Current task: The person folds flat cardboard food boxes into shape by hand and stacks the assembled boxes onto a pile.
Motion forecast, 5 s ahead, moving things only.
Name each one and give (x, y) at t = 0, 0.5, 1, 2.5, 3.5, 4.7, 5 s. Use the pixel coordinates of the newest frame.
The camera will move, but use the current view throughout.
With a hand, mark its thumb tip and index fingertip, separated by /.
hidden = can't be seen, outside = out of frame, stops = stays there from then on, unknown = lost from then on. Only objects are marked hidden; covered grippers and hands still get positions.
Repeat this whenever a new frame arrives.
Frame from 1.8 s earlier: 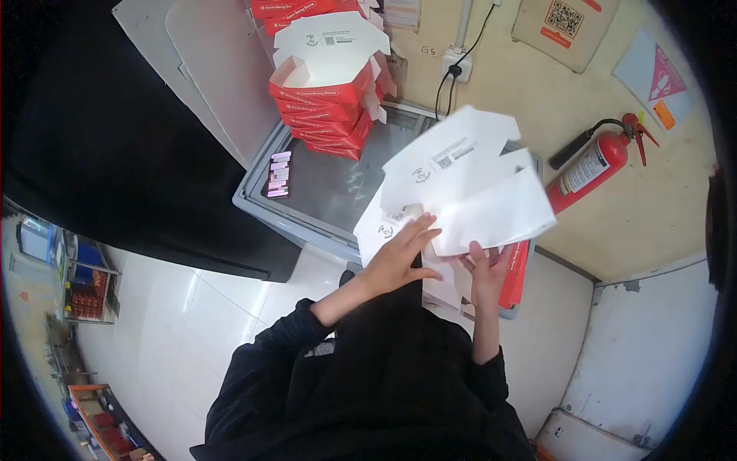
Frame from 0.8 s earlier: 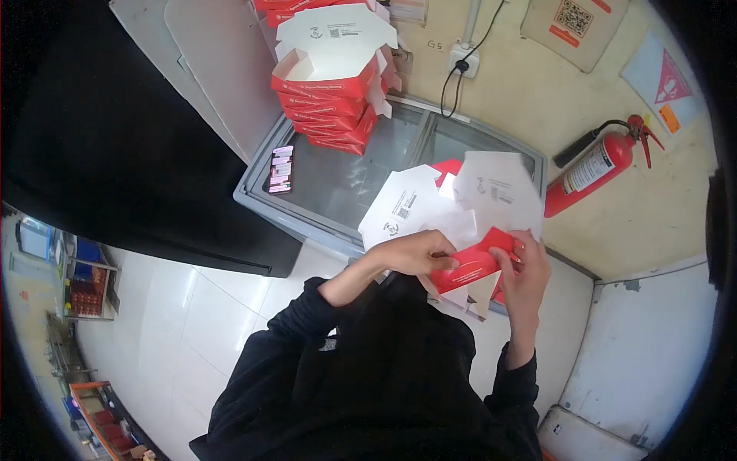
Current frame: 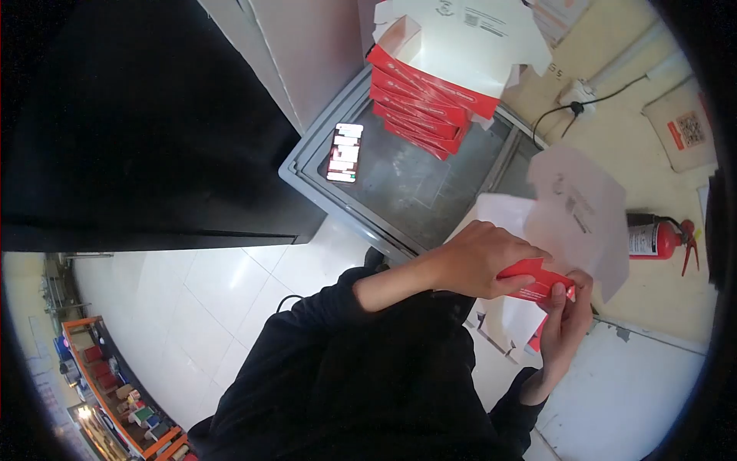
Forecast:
red and white cardboard food box: (547, 244) (531, 135) outside (456, 40) stops
red and white cardboard food box: (501, 294) (501, 294) (501, 294) (514, 280) (534, 282) (565, 267) (542, 294)
left hand: (522, 279)/(542, 258) (522, 214)/(538, 150) (509, 45)/(514, 22) (491, 332)/(492, 315) (512, 297)/(517, 286) (553, 316)/(561, 276) (531, 326)/(531, 318)
right hand: (562, 282)/(565, 276) (553, 213)/(555, 207) (569, 106)/(594, 74) (537, 342)/(538, 331) (554, 315)/(561, 310) (525, 305)/(558, 295) (549, 326)/(569, 303)

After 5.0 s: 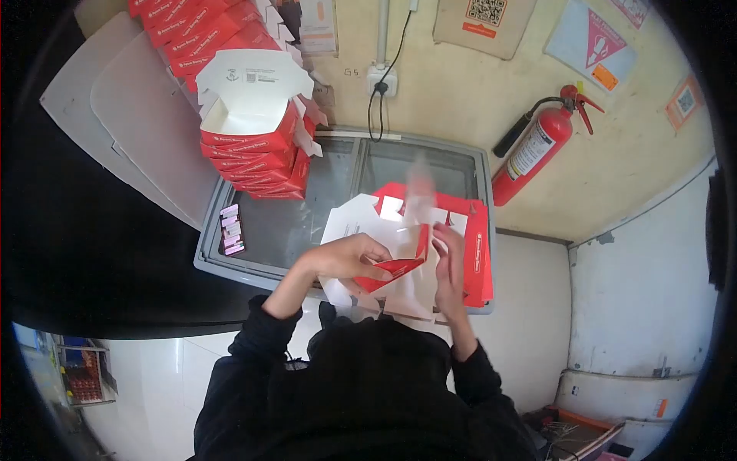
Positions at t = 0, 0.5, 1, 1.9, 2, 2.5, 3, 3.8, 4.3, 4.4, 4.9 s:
red and white cardboard food box: (397, 248) (378, 231) (346, 230) (327, 179) (319, 157) (238, 90) (246, 97) stops
red and white cardboard food box: (368, 230) (368, 230) (368, 230) (368, 230) (368, 230) (368, 230) (379, 245) (378, 227) (363, 226) (357, 222) (364, 205)
left hand: (388, 278)/(393, 273) (365, 254)/(371, 256) (345, 249)/(349, 246) (312, 213)/(323, 190) (314, 216)/(325, 184) (272, 97)/(265, 77) (406, 307)/(410, 282) (406, 259)/(405, 258) (347, 254)/(351, 230) (338, 239)/(339, 214) (350, 242)/(357, 217)
right hand: (410, 268)/(418, 237) (409, 253)/(410, 227) (367, 244)/(372, 229) (343, 206)/(346, 202) (336, 194)/(335, 177) (357, 198)/(378, 161) (454, 262)/(469, 247) (429, 269)/(431, 258) (421, 245)/(425, 238) (410, 241)/(411, 233) (378, 243)/(377, 231)

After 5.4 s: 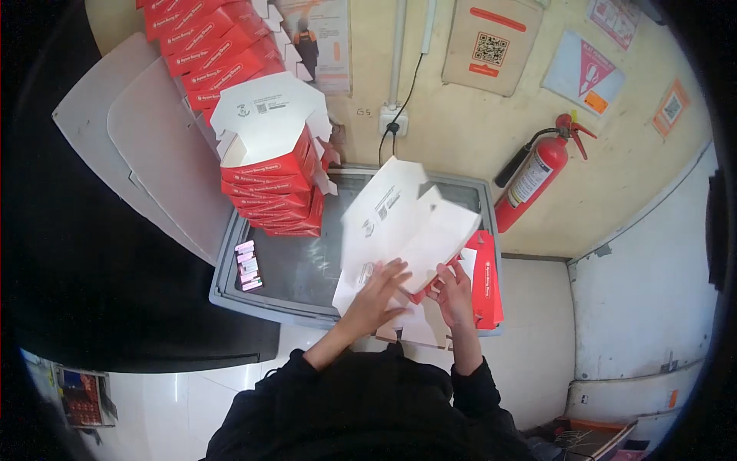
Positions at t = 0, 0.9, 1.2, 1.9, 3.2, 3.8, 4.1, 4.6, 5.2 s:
red and white cardboard food box: (412, 230) (411, 272) (405, 280) (401, 256) (264, 125) stops
red and white cardboard food box: (409, 305) (409, 305) (409, 305) (409, 305) (405, 285) (403, 269) (401, 265) (390, 262) (390, 255)
left hand: (404, 298)/(408, 270) (404, 298)/(406, 303) (403, 303)/(404, 303) (389, 295)/(401, 269) (422, 350)/(423, 326) (418, 286)/(417, 284) (421, 282)/(423, 279) (371, 271)/(373, 253) (381, 272)/(388, 257)
right hand: (439, 266)/(442, 255) (429, 279)/(432, 261) (427, 292)/(428, 279) (417, 281)/(421, 282) (476, 282)/(486, 264) (465, 291)/(471, 276) (445, 287)/(448, 278) (424, 279)/(424, 273) (417, 278)/(413, 270)

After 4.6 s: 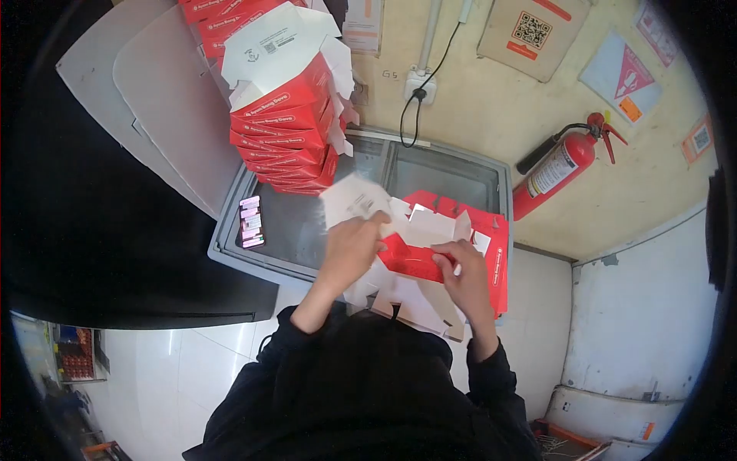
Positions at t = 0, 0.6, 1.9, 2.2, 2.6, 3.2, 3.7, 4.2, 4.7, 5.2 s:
red and white cardboard food box: (403, 234) (406, 224) (422, 210) (433, 204) (408, 220) (416, 245) (409, 231) (397, 200) (275, 21) (271, 70)
left hand: (380, 241)/(386, 221) (391, 244)/(401, 228) (419, 247)/(427, 214) (412, 264)/(418, 239) (430, 251)/(438, 238) (406, 267)/(404, 264) (386, 256)/(395, 243) (384, 247)/(392, 196) (303, 46)/(307, 13) (392, 181)/(390, 159)
right hand: (436, 257)/(437, 250) (430, 255)/(427, 246) (436, 236)/(444, 226) (453, 237)/(454, 225) (410, 278)/(443, 246) (432, 260)/(436, 242) (424, 244)/(433, 243) (408, 227)/(412, 225) (378, 131)/(391, 69) (457, 233)/(471, 207)

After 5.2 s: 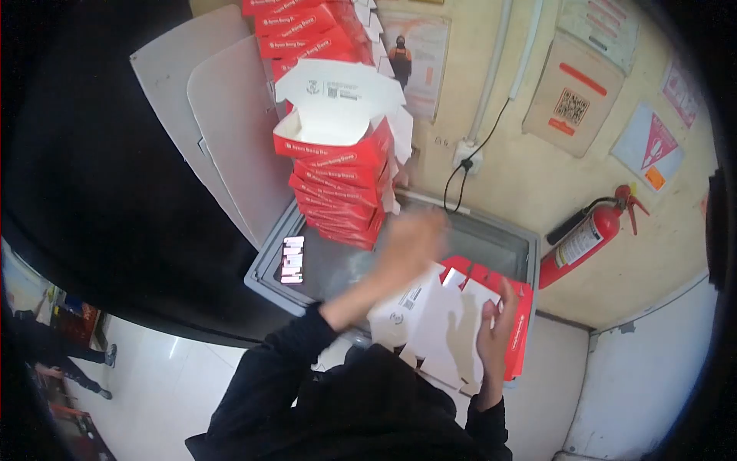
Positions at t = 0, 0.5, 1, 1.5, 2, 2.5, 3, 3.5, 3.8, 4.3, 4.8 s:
red and white cardboard food box: (438, 323) (453, 320) (462, 313) (453, 307) (458, 291) (459, 290) (442, 295) (451, 315) (446, 310) (455, 303) (449, 282)
left hand: (438, 248)/(438, 227) (439, 368)/(438, 355) (458, 337)/(455, 337) (420, 331)/(426, 316) (433, 314)/(443, 298) (437, 327)/(451, 304) (464, 308)/(471, 291) (448, 326)/(446, 335) (448, 325)/(446, 325) (433, 319)/(445, 304) (432, 320)/(448, 295)
right hand: (488, 300)/(503, 278) (490, 363)/(495, 347) (484, 348)/(487, 341) (476, 339)/(481, 331) (458, 329)/(458, 320) (472, 319)/(487, 307) (434, 338)/(465, 317) (475, 327)/(478, 310) (468, 328)/(472, 311) (473, 316)/(477, 320) (460, 310)/(458, 307)

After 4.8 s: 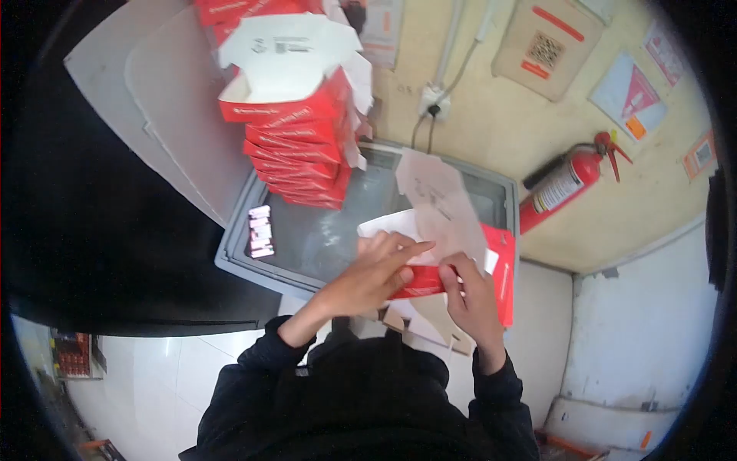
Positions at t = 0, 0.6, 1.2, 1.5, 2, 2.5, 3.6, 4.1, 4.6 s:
red and white cardboard food box: (428, 236) (268, 46) (287, 63) stops
red and white cardboard food box: (426, 309) (426, 309) (427, 275) (438, 270) (427, 264) (427, 257) (438, 241) (430, 266) (450, 279)
left hand: (414, 281)/(429, 252) (348, 65)/(329, 24) (417, 334)/(425, 314) (435, 296)/(429, 297) (432, 298)/(434, 294) (404, 272)/(411, 258) (410, 304)/(418, 291) (445, 291)/(454, 268) (429, 302)/(431, 305)
right hand: (444, 267)/(442, 264) (439, 251)/(443, 201) (497, 307)/(495, 295) (483, 326)/(488, 313) (460, 304)/(466, 298) (444, 291)/(443, 284) (466, 277)/(466, 254) (419, 306)/(450, 279) (463, 293)/(469, 271)

